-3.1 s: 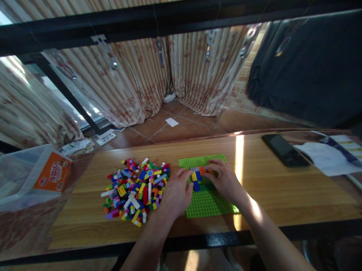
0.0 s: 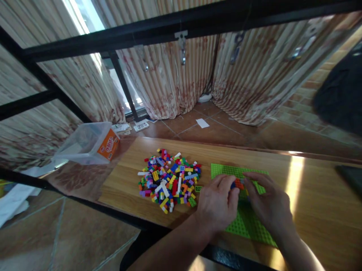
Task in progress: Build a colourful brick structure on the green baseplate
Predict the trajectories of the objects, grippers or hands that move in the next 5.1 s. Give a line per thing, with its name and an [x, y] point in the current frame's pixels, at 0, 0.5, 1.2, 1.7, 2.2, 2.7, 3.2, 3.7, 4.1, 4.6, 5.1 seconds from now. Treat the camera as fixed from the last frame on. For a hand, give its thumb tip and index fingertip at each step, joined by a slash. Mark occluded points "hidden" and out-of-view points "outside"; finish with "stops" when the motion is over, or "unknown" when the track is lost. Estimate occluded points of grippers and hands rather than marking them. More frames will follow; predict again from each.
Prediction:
lime green brick: [192, 202] [192, 202] [198, 197] [225, 181] [225, 181] hidden hidden hidden [237, 183] [244, 185] [251, 187]
left hand: [237, 190]/[238, 179] [187, 155]/[190, 154] [196, 161]/[199, 160] [220, 176]/[222, 172] [225, 183]/[232, 180] [226, 184]/[228, 177] [228, 185]/[231, 178] [228, 185]/[230, 177] [227, 182]/[229, 177] [224, 184]/[227, 179] [226, 187]/[230, 184]
right hand: [246, 180]/[243, 176] [195, 209]/[191, 201] [201, 201]/[197, 193] [226, 187]/[226, 179] [224, 189]/[223, 178] [224, 190]/[224, 179] [226, 190]/[224, 180] [227, 191]/[225, 179] [232, 188]/[232, 179] [263, 181]/[264, 174] [252, 187]/[251, 180]

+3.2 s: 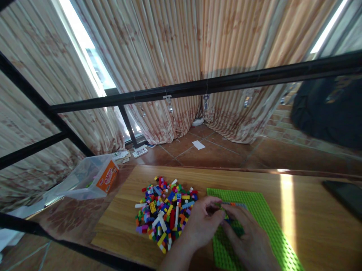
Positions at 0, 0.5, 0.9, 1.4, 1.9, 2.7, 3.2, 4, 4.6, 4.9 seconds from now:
lime green brick: hidden hidden [228, 211] [237, 213] [245, 214] [197, 221] [187, 221] [187, 221] hidden hidden
left hand: [224, 213]/[226, 205] [224, 213]/[225, 204] [223, 210]/[224, 204] [221, 212]/[224, 206] [223, 216]/[227, 211] [178, 186]/[178, 181] [177, 190]/[180, 186] [180, 192]/[183, 186] [195, 195]/[198, 191] [204, 199]/[209, 196]
right hand: [223, 219]/[221, 208] [224, 219]/[220, 207] [229, 216]/[227, 206] [257, 206]/[258, 198] [249, 213]/[249, 206] [203, 225]/[199, 216] [201, 227]/[197, 215] [191, 232]/[190, 233] [244, 213]/[246, 211] [247, 218]/[247, 217]

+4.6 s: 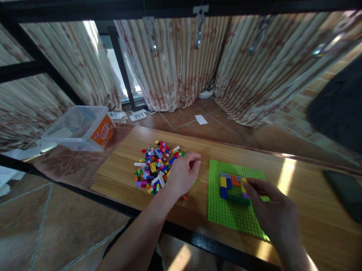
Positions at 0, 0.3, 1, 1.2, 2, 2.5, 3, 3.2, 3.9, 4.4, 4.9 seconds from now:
lime green brick: hidden hidden hidden hidden [193, 183] [233, 177] hidden hidden hidden hidden hidden
small yellow brick: [244, 181] [242, 185] [234, 184] [211, 192] hidden hidden hidden hidden hidden hidden hidden
left hand: [199, 162]/[203, 159] [208, 167]/[213, 165] [221, 179]/[225, 178] [198, 159]/[202, 157] [191, 159]/[195, 158] [200, 165]/[204, 164] [208, 170]/[213, 171] [218, 179]/[223, 179] [234, 198]/[234, 187] [234, 201]/[234, 189] [235, 202]/[235, 191]
right hand: [245, 184]/[246, 183] [245, 188]/[243, 187] [237, 187]/[235, 185] [215, 194]/[211, 193] [193, 185]/[191, 183] [237, 181]/[235, 174] [244, 188]/[243, 184] [241, 187]/[238, 186] [242, 188]/[239, 184] [241, 187]/[237, 185] [241, 189]/[238, 187]

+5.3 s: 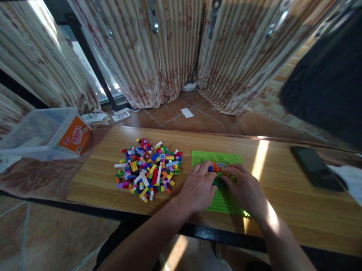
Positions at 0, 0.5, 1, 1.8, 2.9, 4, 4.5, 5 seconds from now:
small yellow brick: [172, 182] [172, 182] [172, 182] [172, 182] [172, 182] [174, 183] [176, 185] [218, 173]
left hand: [216, 187]/[216, 177] [216, 187]/[217, 176] [215, 187]/[219, 175] [217, 184]/[218, 175] [162, 138]/[166, 137] [167, 143]/[169, 142] [171, 144]/[172, 143] [174, 145]/[176, 143]
right hand: [223, 174]/[221, 172] [226, 173]/[225, 173] [226, 172]/[224, 173] [224, 172]/[223, 174] [183, 191]/[179, 191] [175, 185]/[173, 183] [180, 185]/[176, 189] [220, 173]/[216, 170]

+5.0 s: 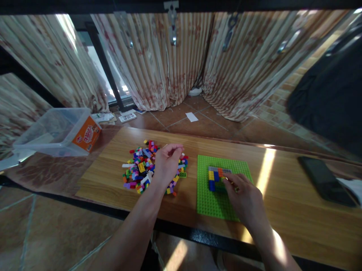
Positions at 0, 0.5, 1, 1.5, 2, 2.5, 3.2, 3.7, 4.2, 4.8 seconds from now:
left hand: [182, 149]/[185, 147] [183, 149]/[186, 148] [184, 150]/[187, 150] [186, 153]/[190, 153] [186, 154]/[192, 155] [185, 155]/[189, 154] [184, 155]/[189, 155] [171, 150]/[176, 150] [184, 161]/[188, 159] [189, 168]/[188, 166]

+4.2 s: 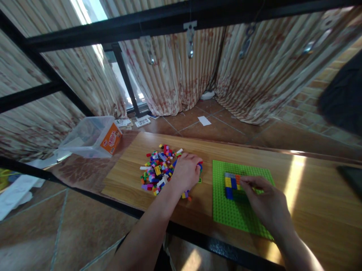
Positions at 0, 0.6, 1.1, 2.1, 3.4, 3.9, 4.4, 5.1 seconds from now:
small blue brick: hidden hidden hidden hidden [223, 176] [247, 179] [246, 181] [246, 182]
left hand: [199, 166]/[203, 164] [204, 173]/[203, 171] [208, 170]/[205, 173] [239, 177]/[235, 177] [228, 170]/[226, 179] [231, 174]/[229, 184] [228, 179]/[229, 184] [228, 181]/[230, 185]
right hand: [241, 182]/[240, 182] [242, 183]/[239, 183] [240, 182]/[238, 182] [236, 184]/[231, 181] [228, 182]/[228, 174] [248, 183]/[246, 178] stops

